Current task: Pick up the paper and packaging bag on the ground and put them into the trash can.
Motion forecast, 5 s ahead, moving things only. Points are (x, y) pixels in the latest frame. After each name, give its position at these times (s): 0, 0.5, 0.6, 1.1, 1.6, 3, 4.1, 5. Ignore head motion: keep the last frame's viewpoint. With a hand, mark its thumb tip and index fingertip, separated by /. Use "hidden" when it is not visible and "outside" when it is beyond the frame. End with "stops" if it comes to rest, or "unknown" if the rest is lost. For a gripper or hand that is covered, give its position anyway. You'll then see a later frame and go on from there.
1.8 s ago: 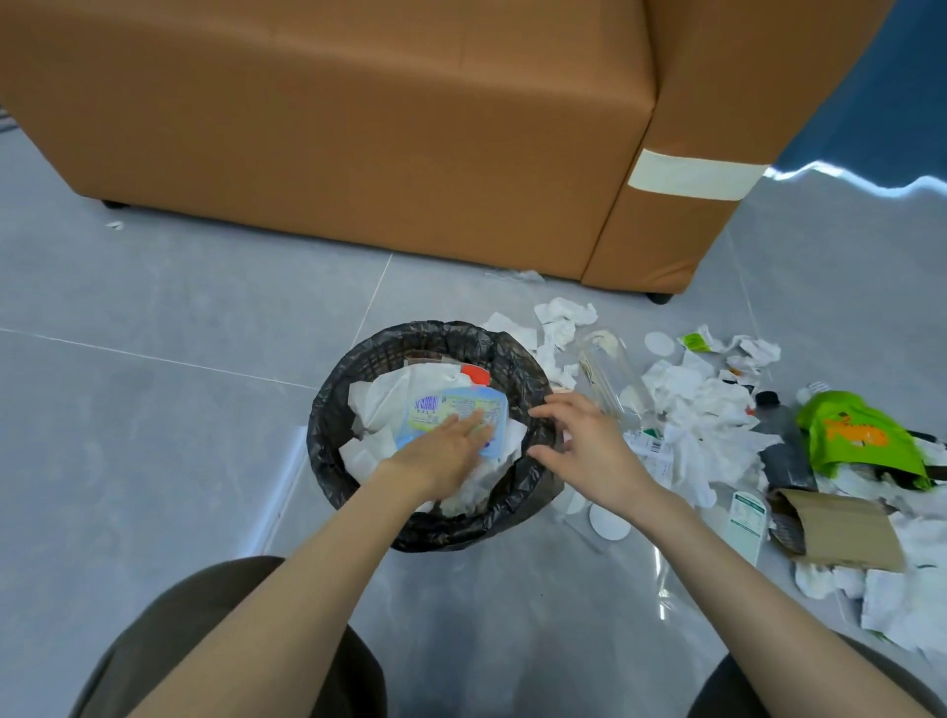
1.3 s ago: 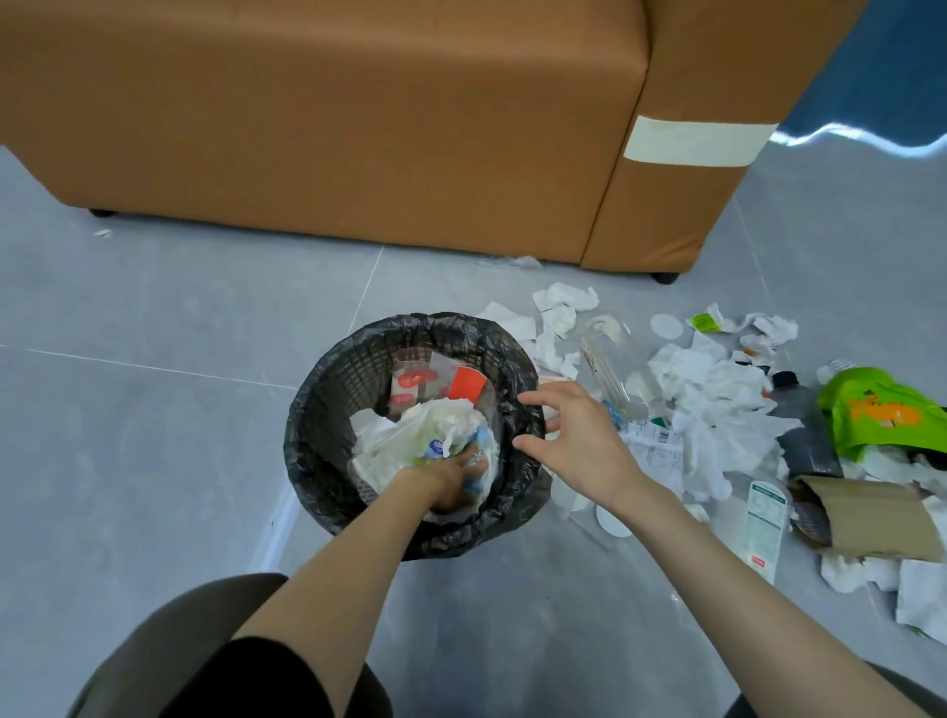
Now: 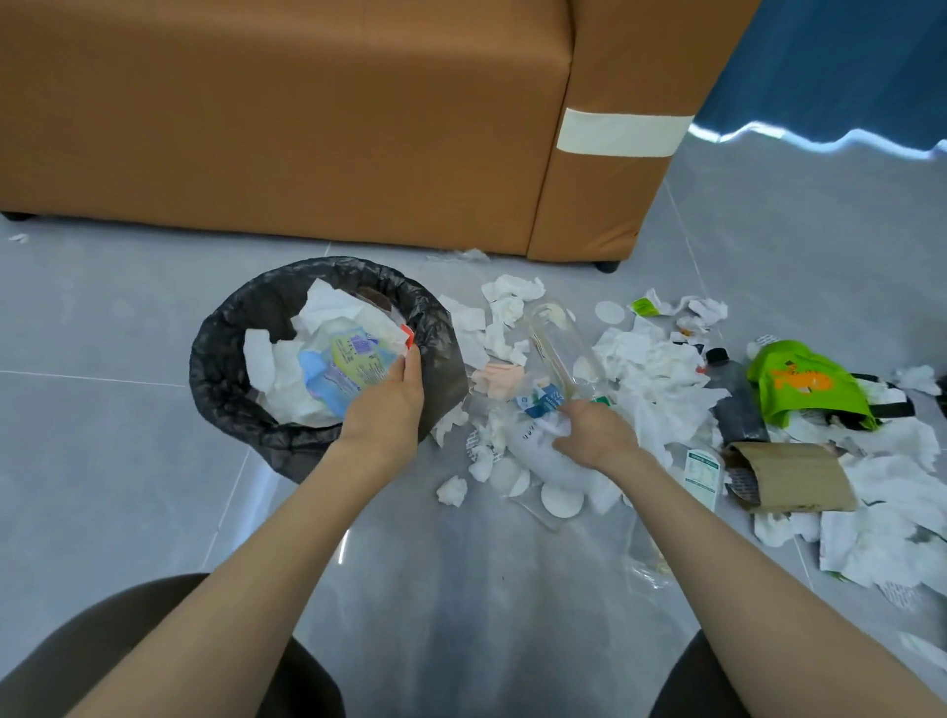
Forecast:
white plastic bag with printed label: (555, 449) (505, 418) (494, 411) (484, 456) (408, 304) (323, 342) stops
white tissue wad: hidden (566, 497) (566, 497) (554, 505) (548, 377) (377, 356) stops
left hand: (392, 412)/(411, 337) (487, 413)/(490, 370) (481, 417)/(478, 378) (469, 468)/(461, 440) (401, 306)/(384, 284) (487, 457)/(493, 423) (481, 523)/(476, 501) (481, 395)/(489, 386)
right hand: (559, 436)/(557, 414) (535, 372)/(542, 358) (561, 367)/(556, 373) (557, 524)/(551, 485) (531, 404)/(548, 362) (512, 495)/(516, 461) (546, 548)/(563, 510) (609, 436)/(612, 421)

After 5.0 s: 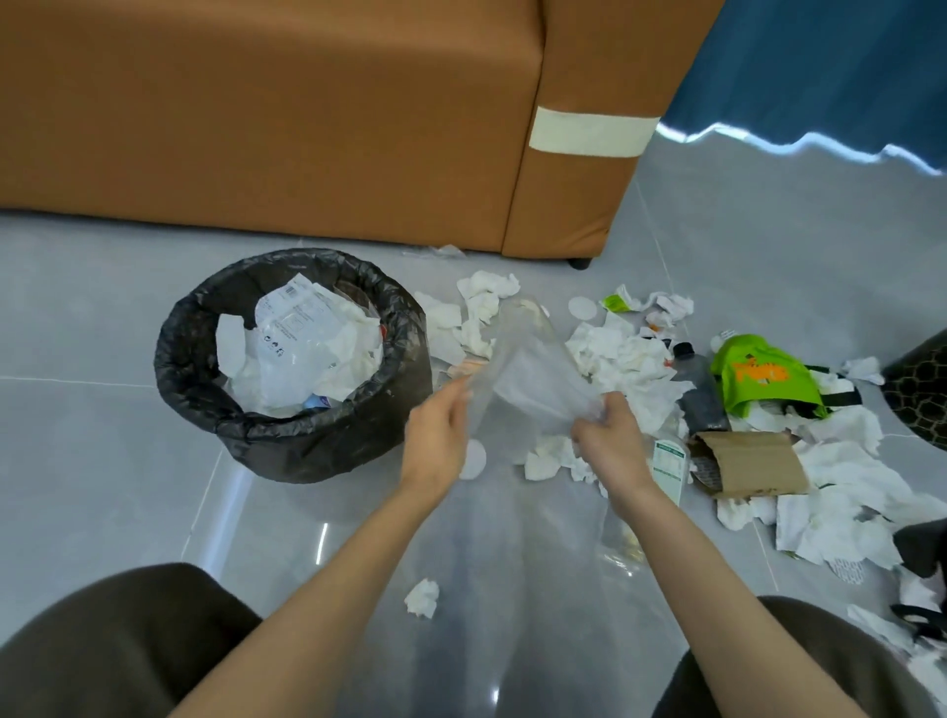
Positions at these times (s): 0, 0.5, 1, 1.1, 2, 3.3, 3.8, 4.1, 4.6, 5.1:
translucent plastic bag: (533, 378) (287, 306) (262, 304) (254, 307) (275, 342) (250, 358) (250, 358) hidden hidden hidden
translucent plastic pouch: hidden hidden hidden hidden hidden (447, 405) (374, 217) (237, 327) (255, 344) (256, 325)
blue and white wrapper: (518, 410) (518, 410) (518, 410) (518, 410) (518, 410) (518, 410) (518, 410) (518, 410) (518, 410) (450, 438)
left hand: (457, 390)/(465, 381) (247, 335)/(248, 324) (275, 321)/(238, 267) (314, 334)/(308, 290) (305, 379)/(319, 343) (359, 413)/(402, 359) (316, 340)/(302, 298) (169, 370)/(139, 322) (317, 374)/(327, 368) (370, 392)/(351, 339)
right hand: (581, 428)/(583, 414) (359, 313)/(357, 291) (356, 336)/(349, 304) (367, 353)/(361, 319) (363, 367)/(360, 316) (486, 434)/(491, 440) (437, 214)/(415, 215) (307, 354)/(270, 307) (414, 334)/(399, 321) (448, 469)/(444, 413)

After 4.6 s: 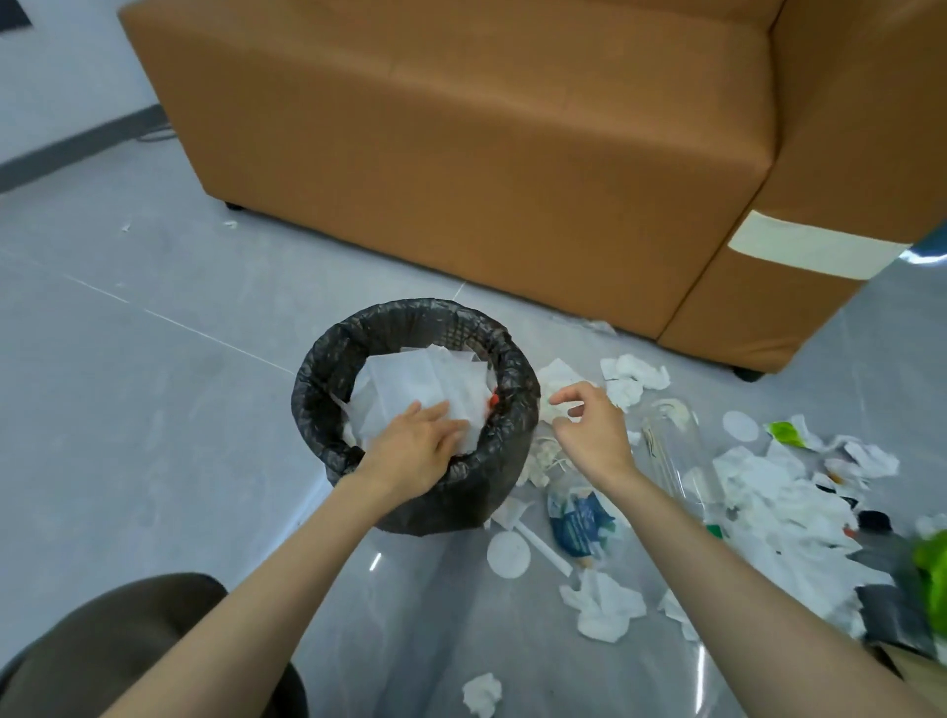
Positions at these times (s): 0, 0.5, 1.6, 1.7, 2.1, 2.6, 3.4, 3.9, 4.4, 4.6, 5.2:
blue and white wrapper: (580, 523) (561, 531) (580, 567) (580, 568) (581, 578) (576, 507) (415, 345) (419, 361) stops
small white tissue ball: (481, 693) (481, 693) (481, 693) (481, 693) (481, 693) (481, 693) (481, 693) (481, 693) (483, 706) (493, 688) (502, 509)
crumpled white tissue: (602, 604) (602, 604) (602, 604) (602, 604) (602, 604) (602, 604) (602, 604) (602, 604) (593, 681) (590, 659) (553, 582)
white paper strip: (543, 548) (543, 548) (543, 548) (568, 593) (552, 599) (555, 590) (555, 590) (555, 590) (555, 590) (555, 590) (523, 443)
round white cotton pad: (507, 554) (507, 554) (530, 573) (531, 577) (511, 597) (521, 479) hidden hidden hidden hidden hidden
left hand: (457, 429)/(466, 422) (503, 465)/(498, 403) (534, 586)/(543, 541) (532, 583)/(541, 547) (520, 590)/(511, 557) (534, 485)/(526, 462) (357, 350)/(337, 296) (533, 460)/(554, 426) outside/(518, 638) (484, 708)/(502, 655) (518, 522)/(517, 489)
right hand: (559, 416)/(548, 398) (548, 563)/(558, 498) (586, 583)/(596, 537) (591, 582)/(597, 523) (601, 569)/(589, 526) (575, 496)/(567, 470) (439, 316)/(461, 273) (568, 535)/(573, 516) (592, 699)/(574, 639) (583, 668)/(574, 635) (561, 589)/(563, 577)

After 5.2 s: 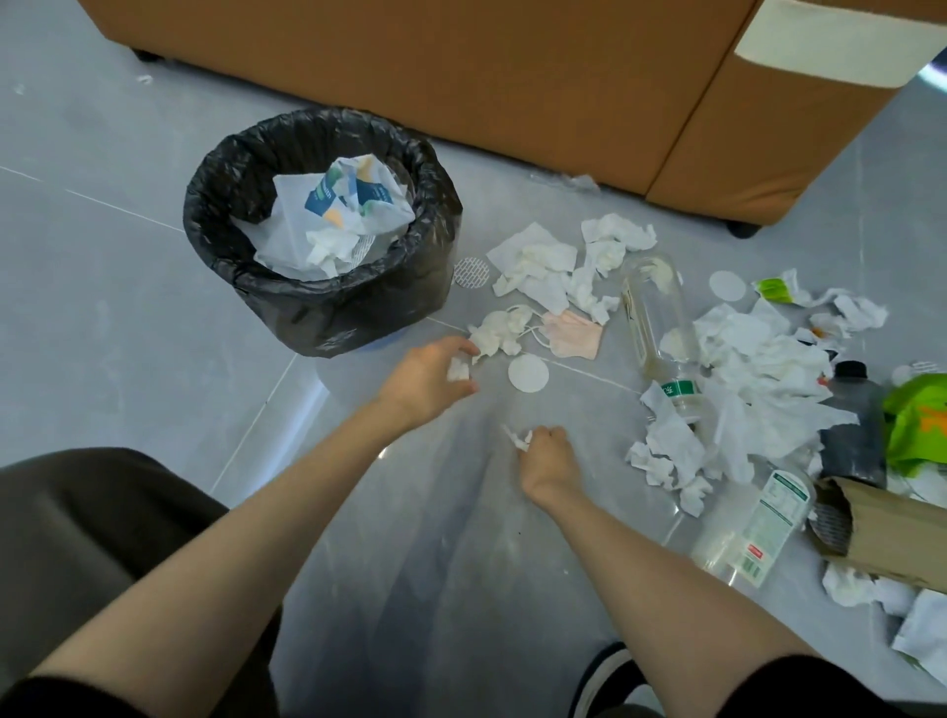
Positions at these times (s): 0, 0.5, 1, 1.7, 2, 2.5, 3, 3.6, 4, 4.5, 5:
trash can with black liner: (323, 229) (323, 229) (323, 229) (328, 236) (335, 238) stops
small white tissue ball: (459, 369) (319, 191) hidden hidden hidden hidden hidden hidden hidden hidden hidden
crumpled white tissue: (519, 440) (460, 203) (363, 190) hidden hidden hidden (358, 220) (358, 220) (358, 220) (358, 220) hidden
white paper strip: (483, 310) (439, 150) (430, 173) (418, 202) stops
pink face mask: (571, 333) (571, 333) (571, 333) (571, 333) (571, 333) (571, 333) (571, 333) (568, 358) (550, 386) (574, 306) (421, 204)
crumpled off-white tissue: (500, 330) (500, 330) (500, 330) (500, 330) (500, 330) (500, 330) (500, 330) (512, 354) (508, 374) (506, 306) (376, 202)
left hand: (477, 381)/(477, 350) (351, 194)/(339, 164) (314, 215)/(278, 141) (396, 219)/(388, 217) (416, 261)/(405, 227) (437, 258)/(432, 148) (478, 333)/(503, 279) (500, 366)/(506, 339) (494, 384)/(503, 363) (511, 316)/(518, 302) (378, 214)/(363, 163)
right hand: (528, 446)/(532, 437) (428, 190)/(429, 188) (337, 119)/(373, 109) (497, 204)/(493, 195) (516, 226)/(508, 211) (557, 253)/(545, 241) (522, 338)/(527, 316) (515, 384)/(529, 367) (552, 407)/(553, 371) (565, 309)/(571, 308) (424, 202)/(433, 149)

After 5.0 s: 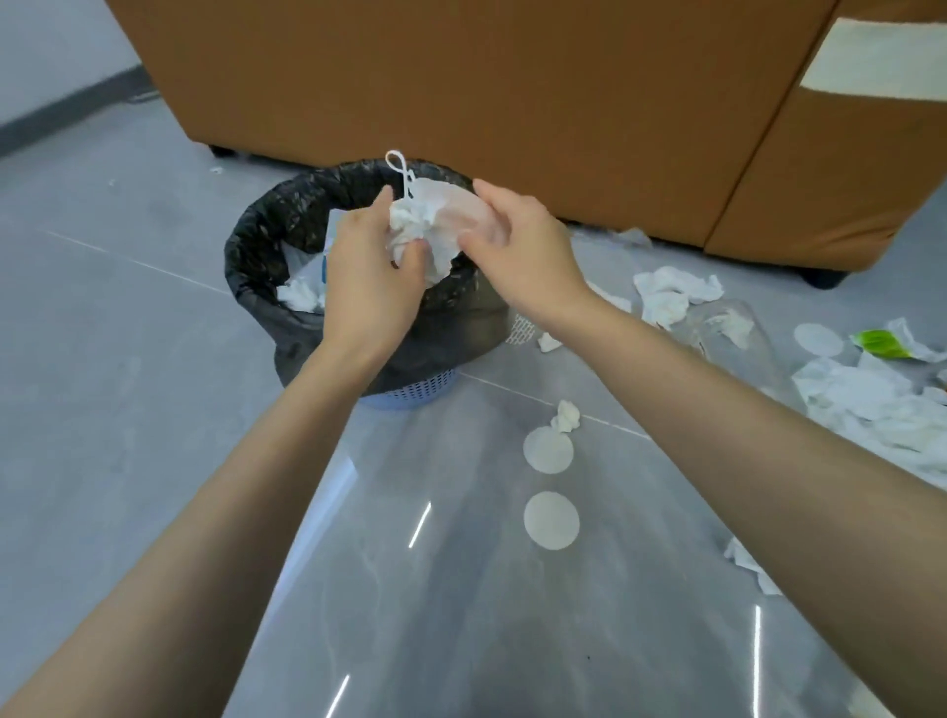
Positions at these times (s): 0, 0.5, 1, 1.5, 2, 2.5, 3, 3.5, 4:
trash can with black liner: (370, 281) (370, 281) (398, 280) (443, 277) stops
pink face mask: (465, 218) (450, 244) (521, 277) (521, 277) (521, 277) (521, 277) (521, 277) (521, 277) hidden
crumpled off-white tissue: (413, 222) hidden hidden hidden (438, 263) (438, 263) (438, 263) (438, 263) hidden
round white cotton pad: (547, 449) (547, 449) (547, 449) (547, 449) (547, 449) (548, 478) (549, 504) (589, 442) hidden
small tissue scrap: (565, 416) (565, 416) (565, 416) (565, 416) (565, 416) (579, 436) (564, 466) (588, 388) (524, 194)
large white tissue: (792, 515) (792, 515) (792, 515) (792, 515) (792, 515) (762, 514) (734, 514) (711, 485) (595, 227)
clear bottle with green label: (740, 352) (740, 352) (740, 352) (740, 352) (740, 352) (740, 352) (738, 398) (733, 382) (733, 382)
left hand: (414, 234)/(401, 184) (417, 254)/(430, 207) (490, 326)/(468, 283) (524, 312)/(515, 240) (551, 430)/(570, 408) (584, 460)/(588, 416) (567, 476)/(556, 465) (605, 399)/(600, 391) (541, 207)/(545, 203)
right hand: (467, 224)/(478, 172) (489, 268)/(474, 223) (519, 286)/(492, 275) (605, 325)/(592, 286) (623, 463)/(609, 433) (733, 455)/(755, 396) (735, 500)/(743, 456) (710, 423)/(719, 393) (613, 192)/(619, 158)

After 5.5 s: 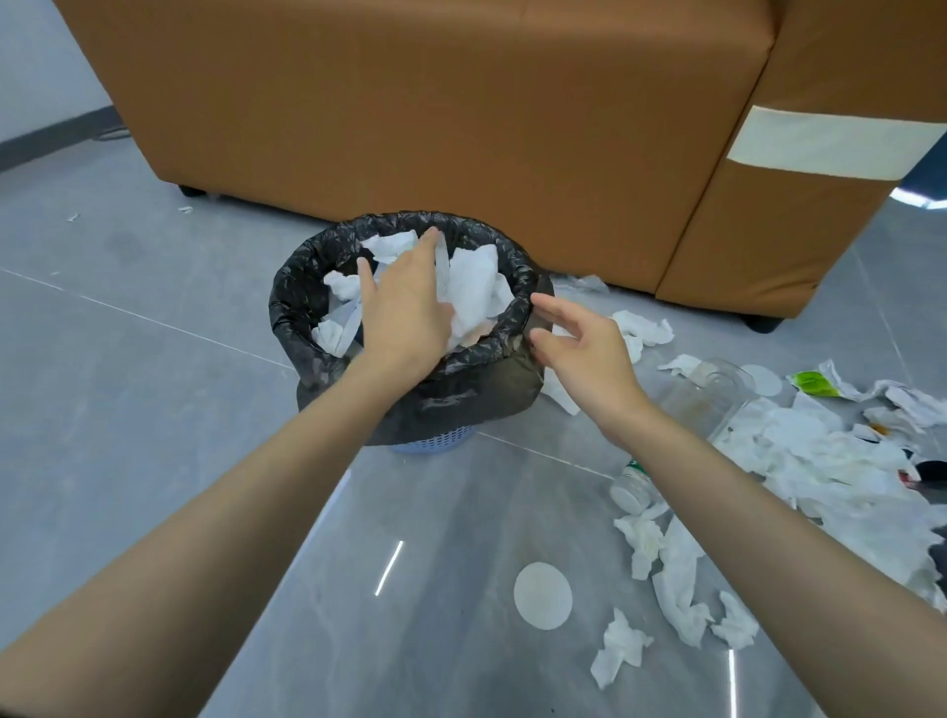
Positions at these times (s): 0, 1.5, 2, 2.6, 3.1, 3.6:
large white tissue: (466, 289) (395, 292) stops
white tissue sheet: (567, 368) (567, 368) (549, 360) (563, 423) (579, 466) (550, 488)
left hand: (431, 302)/(428, 232) (523, 373)/(511, 337) (523, 372)/(505, 344) (557, 449)/(551, 425) (549, 439)/(546, 412) (555, 383)/(552, 359)
right hand: (536, 333)/(530, 293) (581, 370)/(591, 336) (553, 378)/(576, 348) (566, 446)/(575, 415) (607, 437)/(613, 434) (605, 363)/(612, 325)

